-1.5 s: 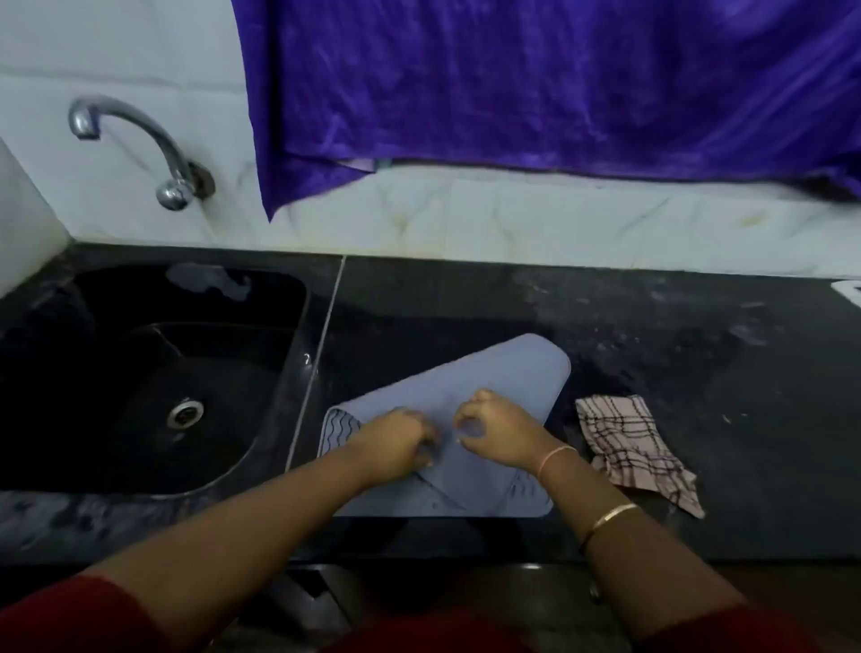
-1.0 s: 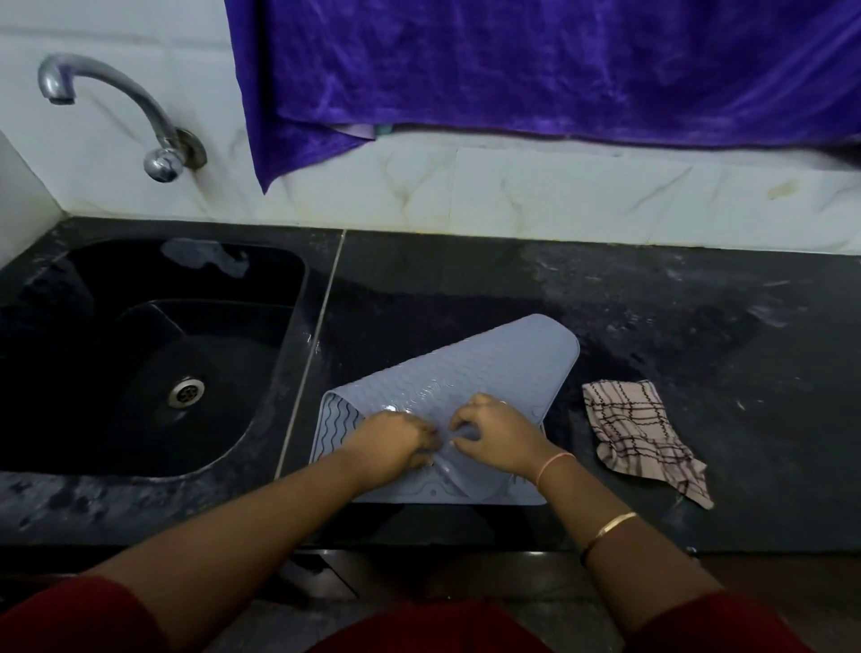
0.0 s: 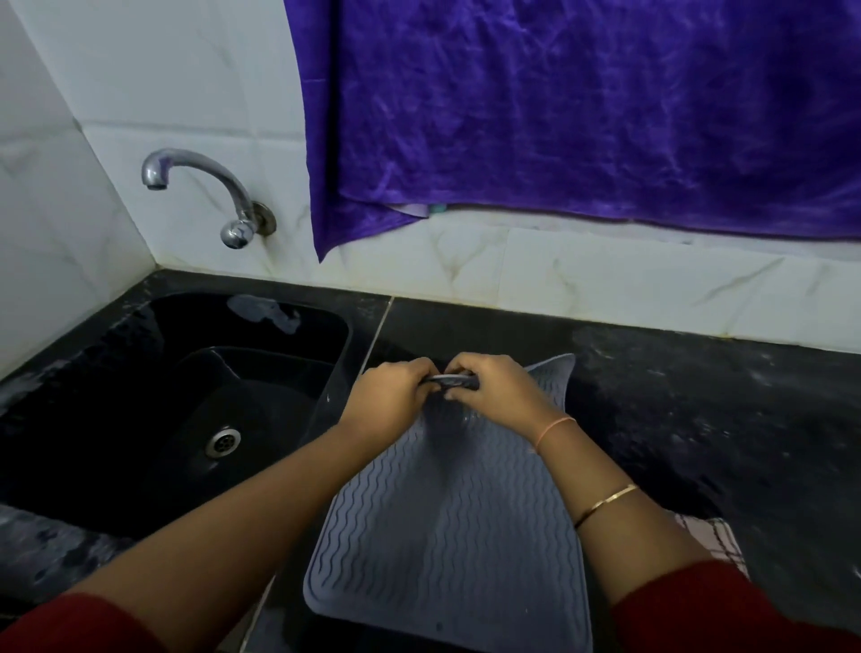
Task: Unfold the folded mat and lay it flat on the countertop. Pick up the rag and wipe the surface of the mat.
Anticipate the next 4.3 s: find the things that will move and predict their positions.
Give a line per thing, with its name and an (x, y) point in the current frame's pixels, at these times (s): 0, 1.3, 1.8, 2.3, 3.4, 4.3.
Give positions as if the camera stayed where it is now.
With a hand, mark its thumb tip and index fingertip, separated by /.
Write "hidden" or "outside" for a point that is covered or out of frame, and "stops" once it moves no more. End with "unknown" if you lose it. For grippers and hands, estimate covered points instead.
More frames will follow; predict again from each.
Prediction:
grey-blue ribbed silicone mat: (455, 491) (458, 479) (465, 475) stops
pink checked rag: (713, 539) (713, 539) (750, 605) (633, 524) (421, 406) (468, 390)
left hand: (434, 374)/(431, 372) (391, 407)/(390, 383) (406, 442)/(408, 415) (423, 448)/(421, 415) (415, 375)/(418, 370) (386, 402)/(389, 362)
right hand: (445, 394)/(446, 380) (549, 414)/(546, 406) (622, 509)/(644, 496) (632, 455)/(624, 446) (429, 396)/(431, 385) (407, 371)/(429, 342)

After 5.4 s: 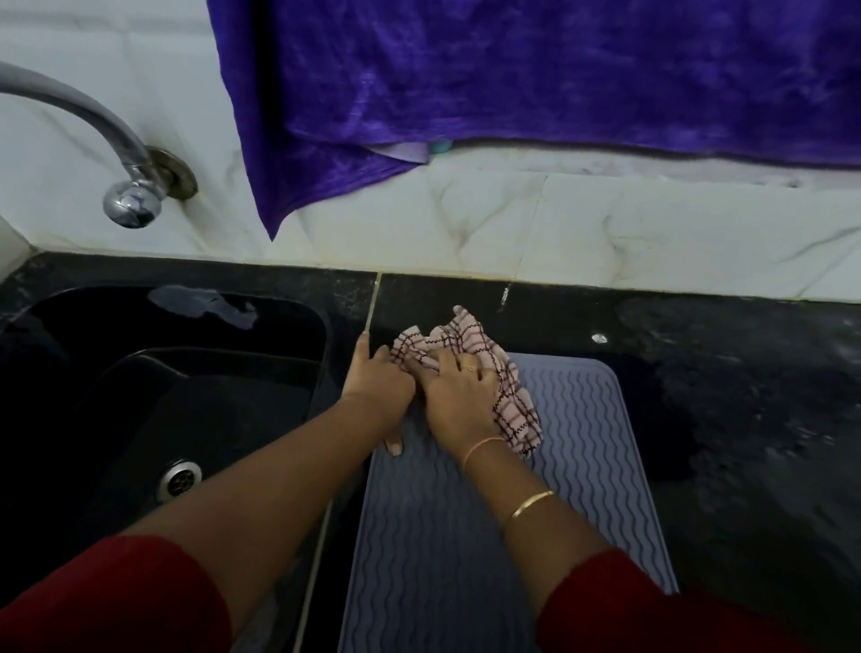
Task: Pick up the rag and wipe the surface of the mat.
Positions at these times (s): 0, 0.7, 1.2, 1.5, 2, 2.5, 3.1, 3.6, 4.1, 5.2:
pink checked rag: (474, 370) (538, 353) (590, 372) (544, 368) (520, 377) (497, 343) (470, 394) (462, 414) (454, 418) (464, 486)
left hand: (400, 423)/(403, 372) (396, 441)/(392, 390) (398, 443)/(391, 392) (397, 438)/(395, 387) (399, 437)/(401, 381) (394, 430)/(396, 373) (383, 436)/(397, 339) (374, 433)/(394, 339) (364, 405)/(394, 338) (379, 414)/(397, 392)
right hand: (420, 380)/(410, 351) (519, 390)/(513, 352) (572, 388)/(577, 370) (533, 388)/(530, 355) (469, 396)/(459, 351) (486, 345)/(490, 293) (430, 421)/(400, 378) (424, 454)/(395, 439) (411, 459)/(380, 422) (406, 498)/(372, 462)

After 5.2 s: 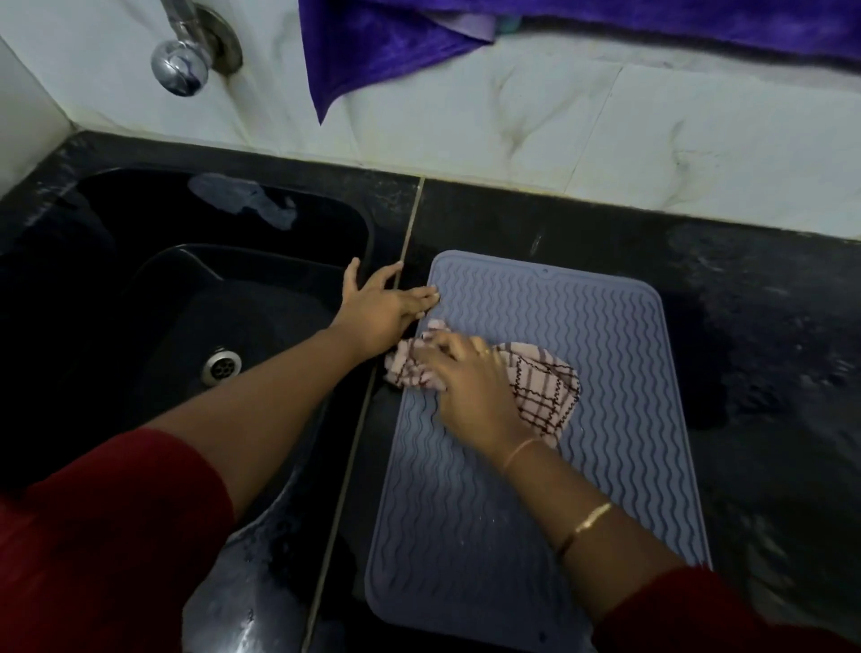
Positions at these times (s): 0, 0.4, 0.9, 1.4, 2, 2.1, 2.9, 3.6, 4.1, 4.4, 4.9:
pink checked rag: (500, 378) (486, 385) (478, 517) (474, 574) (487, 551) (499, 523) (523, 315) (513, 369) (499, 399) (500, 382) (500, 492)
left hand: (421, 309)/(438, 292) (415, 332)/(430, 308) (421, 373)/(423, 323) (407, 395)/(422, 352) (408, 397)/(423, 355) (408, 403)/(425, 360) (414, 415)/(438, 309) (416, 413)/(437, 299) (415, 407)/(438, 297) (420, 403)/(448, 319) (407, 417)/(446, 329)
right hand: (444, 384)/(414, 349) (450, 382)/(427, 347) (426, 538)/(385, 509) (413, 627)/(376, 595) (455, 577)/(403, 554) (461, 504)/(420, 474) (474, 331)/(457, 288) (469, 402)/(442, 386) (446, 433)/(428, 404) (469, 372)/(448, 344) (466, 500)/(431, 467)

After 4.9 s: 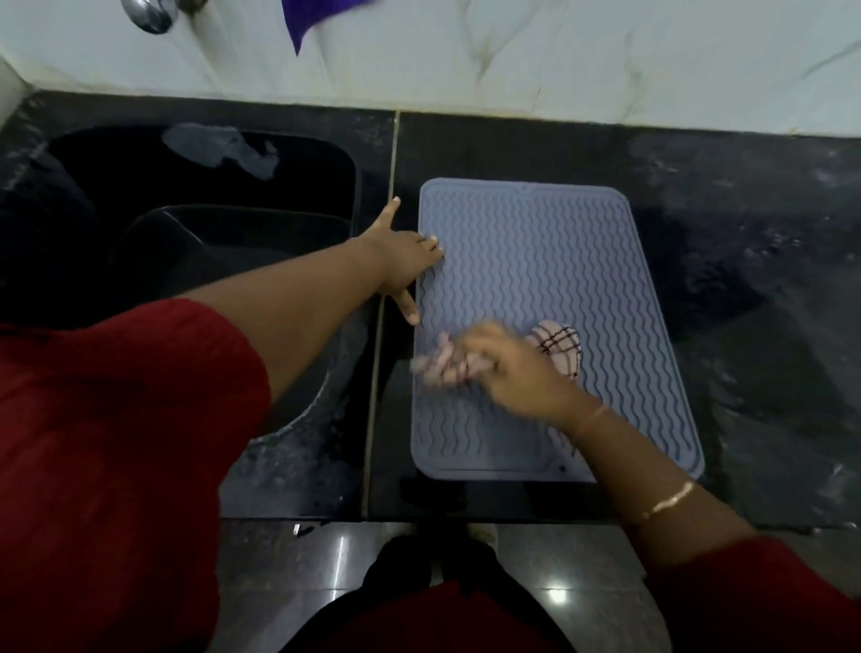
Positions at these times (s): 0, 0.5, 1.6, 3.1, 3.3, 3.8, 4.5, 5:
pink checked rag: (509, 359) (518, 423) (518, 392) (552, 430) (574, 419) (567, 415) (501, 237) (516, 215)
left hand: (419, 319)/(442, 242) (433, 305)/(448, 262) (425, 364)/(429, 329) (427, 367)/(421, 339) (427, 368)/(419, 338) (429, 367)/(423, 333) (448, 300)/(458, 219) (447, 301)/(454, 193)
right hand: (481, 369)/(447, 352) (490, 457)/(451, 447) (494, 411)/(437, 368) (551, 476)/(495, 462) (575, 450)/(531, 442) (561, 442)/(516, 429) (488, 232)/(509, 185) (489, 208)/(501, 162)

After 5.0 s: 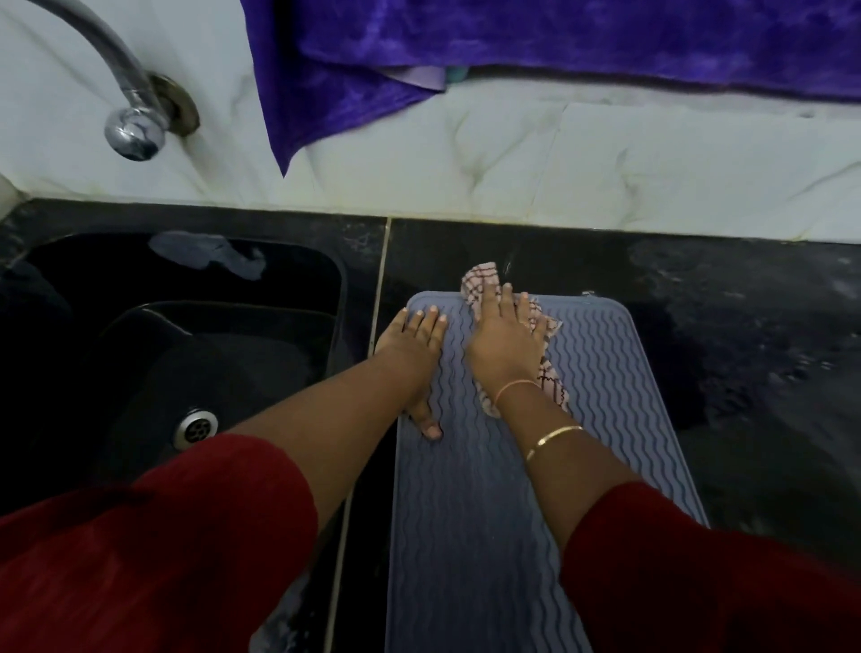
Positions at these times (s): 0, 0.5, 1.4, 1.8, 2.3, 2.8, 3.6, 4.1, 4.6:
pink checked rag: (511, 333) (529, 408) (539, 389) (554, 549) (569, 521) (554, 462) (579, 555) (574, 517) (564, 517)
left hand: (434, 434)/(444, 310) (436, 430)/(442, 306) (438, 434)/(443, 308) (445, 433)/(443, 309) (455, 477)/(452, 377) (454, 479)/(450, 379) (456, 472)/(448, 407) stops
right hand: (482, 325)/(493, 277) (481, 404)/(477, 342) (492, 369)/(479, 317) (486, 570)/(458, 513) (506, 525)/(497, 459) (508, 436)/(482, 401) (535, 588)/(522, 531) (528, 504)/(515, 453) (530, 464)/(516, 431)

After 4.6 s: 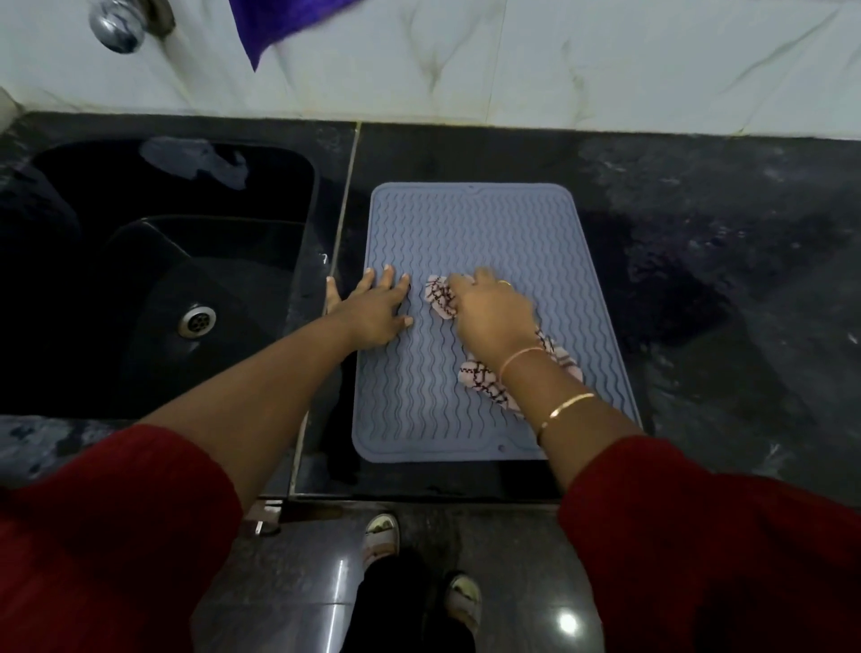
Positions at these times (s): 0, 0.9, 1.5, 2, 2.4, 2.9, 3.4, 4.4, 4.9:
pink checked rag: (498, 345) (573, 348) (476, 229) (474, 181) (505, 197) (495, 195) (498, 220) (491, 214) (488, 265)
left hand: (411, 314)/(404, 269) (411, 315)/(407, 276) (410, 318)/(402, 279) (434, 269)/(419, 188) (442, 279)/(416, 190) (441, 280)/(418, 188) (442, 274)/(427, 186) (447, 271)/(434, 207) (454, 285)/(447, 230)
right hand: (470, 302)/(460, 279) (555, 282)/(560, 298) (516, 160)/(537, 193) (480, 173)/(483, 155) (495, 205)/(488, 181) (489, 200)/(487, 177) (473, 263)/(462, 231) (470, 196)/(471, 183) (472, 234)/(478, 225)

